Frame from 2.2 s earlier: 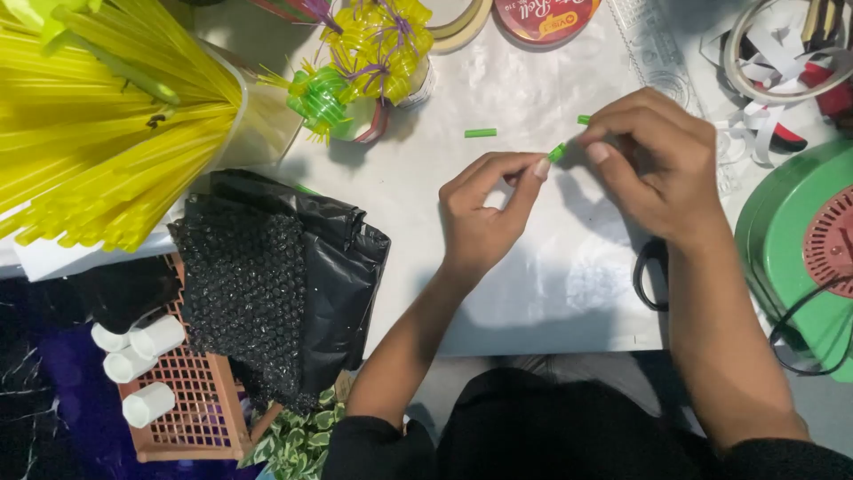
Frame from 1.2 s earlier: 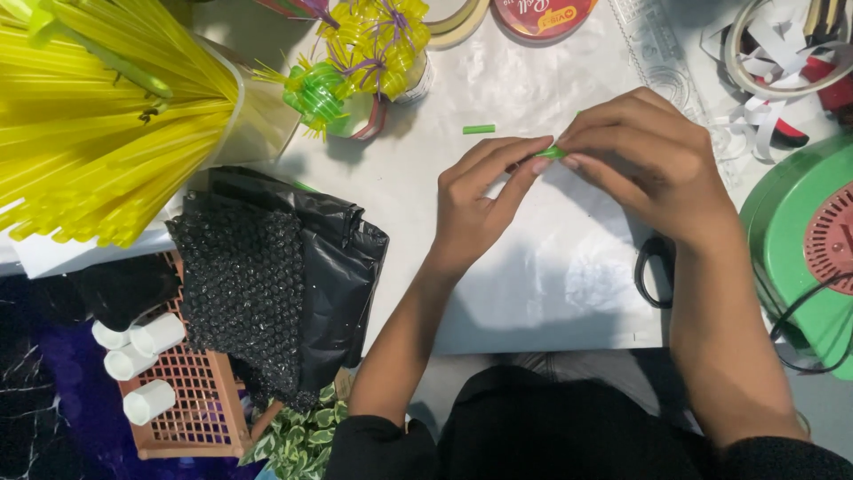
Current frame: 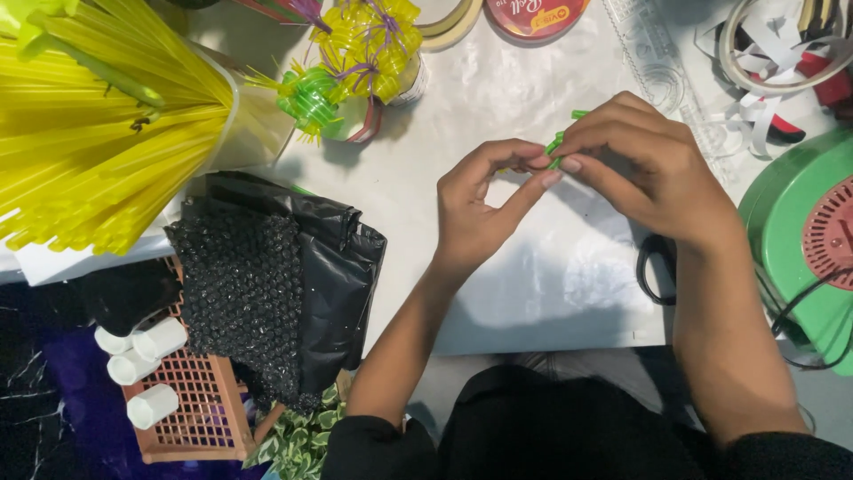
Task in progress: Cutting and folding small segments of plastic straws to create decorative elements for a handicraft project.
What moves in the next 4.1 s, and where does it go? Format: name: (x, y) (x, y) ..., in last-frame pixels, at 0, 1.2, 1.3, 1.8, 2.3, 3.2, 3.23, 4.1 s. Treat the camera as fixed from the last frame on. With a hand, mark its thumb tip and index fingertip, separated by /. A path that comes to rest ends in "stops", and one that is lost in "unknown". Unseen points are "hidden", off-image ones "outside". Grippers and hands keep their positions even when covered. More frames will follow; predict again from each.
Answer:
left hand: (553, 177)/(540, 150) (545, 171)/(547, 163) (541, 169)/(550, 165) (542, 162)/(545, 162) (540, 165)/(549, 157) (538, 164)/(541, 164) (539, 164)/(541, 164) (530, 167)/(536, 172)

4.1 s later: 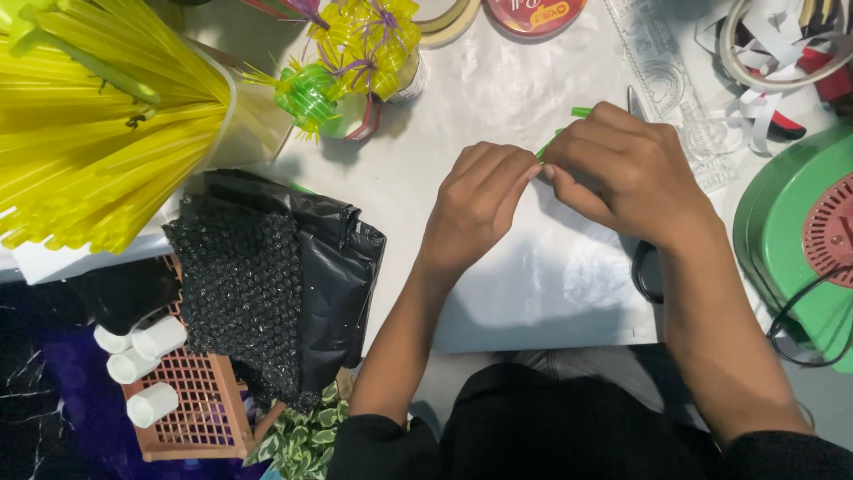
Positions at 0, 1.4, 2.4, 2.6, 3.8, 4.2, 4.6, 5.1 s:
short green straw piece: hidden hidden hidden (553, 167) hidden (554, 174) (539, 155) (544, 155)
left hand: (528, 166)/(534, 171) (540, 182)/(538, 193) (549, 176)/(558, 168) (549, 172)/(561, 165) (546, 176)/(554, 178) (542, 178)/(545, 185) (519, 157)/(529, 159) (537, 166)/(531, 143)
right hand: (553, 156)/(557, 165) (546, 178)/(561, 197) (543, 163)/(557, 178) (542, 164)/(554, 177) (546, 157)/(560, 186) (556, 171)/(558, 183) (550, 162)/(554, 127) (550, 149)/(555, 146)

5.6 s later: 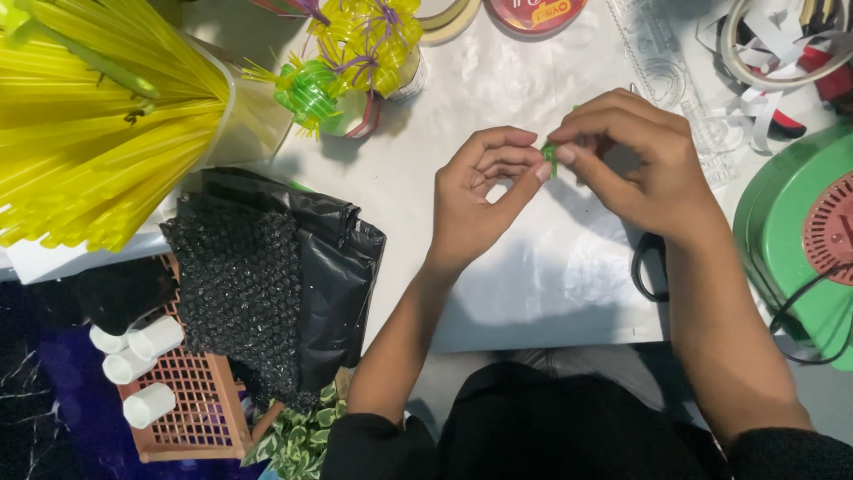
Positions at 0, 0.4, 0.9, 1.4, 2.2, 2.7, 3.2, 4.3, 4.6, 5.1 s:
black-handled scissors: (648, 264) (648, 264) (648, 264) (648, 264) (648, 264) (685, 265) (604, 211) (614, 231) (615, 236) (619, 238)
short green straw piece: (549, 155) (547, 152) (548, 154) (541, 159) (524, 147) (532, 146) (595, 153) (622, 181) stops
left hand: (546, 171)/(532, 143) (536, 159)/(509, 174) (537, 163)/(537, 158) (536, 172)/(532, 158) (516, 160)/(468, 169) (522, 161)/(477, 173) (589, 170)/(525, 177) (615, 198)/(574, 209) stops
right hand: (556, 149)/(554, 136) (555, 150)/(552, 146) (554, 155)/(550, 153) (544, 160)/(543, 153) (661, 271)/(707, 265) (647, 341)/(658, 314) (615, 344)/(609, 335) (650, 361)/(629, 334) (649, 364)/(626, 334) (642, 334)/(627, 335)

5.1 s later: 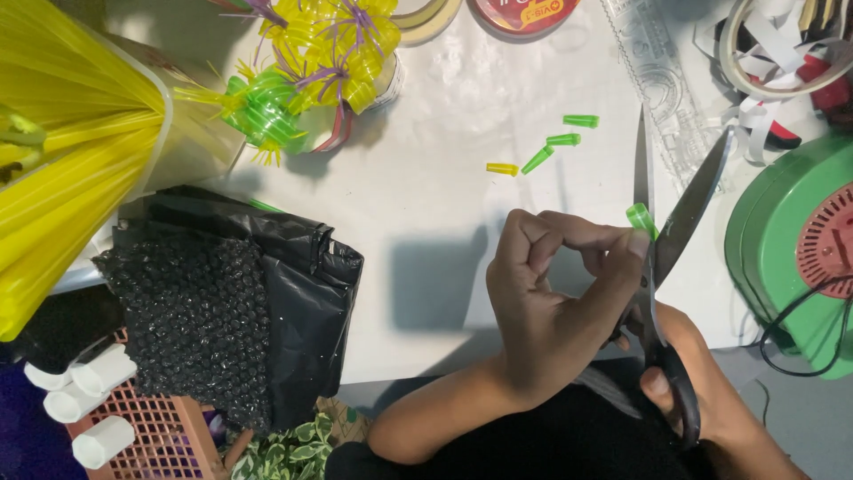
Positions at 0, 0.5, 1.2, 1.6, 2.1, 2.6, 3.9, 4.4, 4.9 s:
black-handled scissors: (646, 288) (655, 298) (650, 308) (648, 323) (641, 320) (622, 328) (591, 330) stops
short green straw piece: (641, 221) (640, 224) (633, 231) (630, 235) (632, 240) (630, 252) (616, 260) stops
left hand: (631, 239)/(590, 249) (633, 247)/(584, 260) (626, 254)/(575, 264) (620, 258)/(575, 263) (617, 261)/(583, 261) (617, 268)/(580, 269) (592, 279)/(557, 265) stops
right hand: (651, 365)/(627, 356) (644, 357)/(612, 352) stops

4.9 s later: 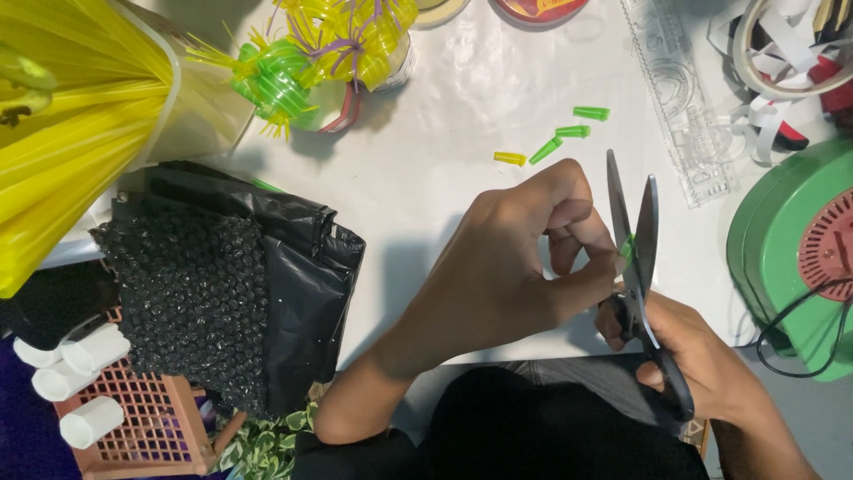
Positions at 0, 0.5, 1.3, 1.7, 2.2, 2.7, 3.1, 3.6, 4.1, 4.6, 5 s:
black-handled scissors: (636, 293) (641, 273) (641, 277) (648, 287) (644, 292) (643, 296) (642, 297) (639, 297) (637, 296) (637, 297) (639, 268)
short green straw piece: (628, 248) (645, 223) (648, 214) (636, 206) (638, 247) (634, 254) (633, 256) (632, 258) (628, 257) (633, 233) (552, 152)
left hand: (605, 265)/(576, 253) (639, 251)/(628, 222) (629, 224)/(626, 237) (613, 216)/(609, 227) (620, 246)/(610, 253) (625, 254)/(612, 256) (624, 249)/(615, 255) (624, 251)/(613, 259) (624, 253)/(613, 257) (612, 238)/(611, 250) (533, 164)/(538, 165)
right hand: (651, 367)/(617, 347) (639, 348)/(613, 320) (652, 361)/(607, 328) (664, 372)/(616, 333) (675, 375)/(620, 349) (675, 375)/(623, 354) (677, 373)/(625, 356) (669, 367)/(625, 360) (669, 368)/(623, 360) (685, 387)/(611, 358) (622, 326)/(645, 311)

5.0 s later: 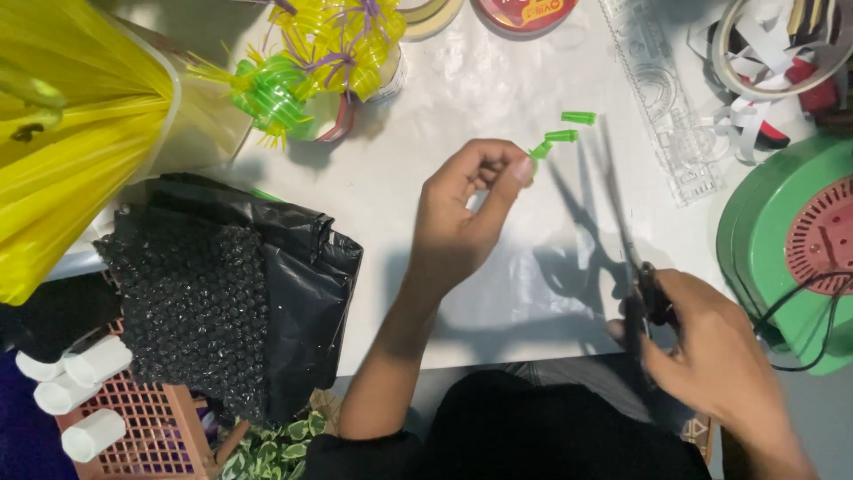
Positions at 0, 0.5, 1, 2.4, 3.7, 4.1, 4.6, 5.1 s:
black-handled scissors: (632, 267) (566, 256) (558, 251) (558, 251) (563, 297) (605, 327) (584, 291) (549, 268)
short green straw piece: (538, 155) (481, 143) (560, 202) (517, 154) (508, 126) stops
left hand: (521, 166)/(526, 168) (471, 154)/(477, 153) (550, 202)/(556, 203) (504, 157)/(508, 159) (390, 149)/(394, 133) (548, 262)/(559, 206) (587, 288)/(554, 287) (574, 261)/(540, 262)
right hand: (617, 324)/(639, 309) (592, 302)/(625, 250) (598, 220)/(599, 182) (626, 61)/(625, 52) (612, 343)/(612, 292) (709, 403)/(589, 341) (597, 351)/(569, 339) (590, 236)/(609, 239)

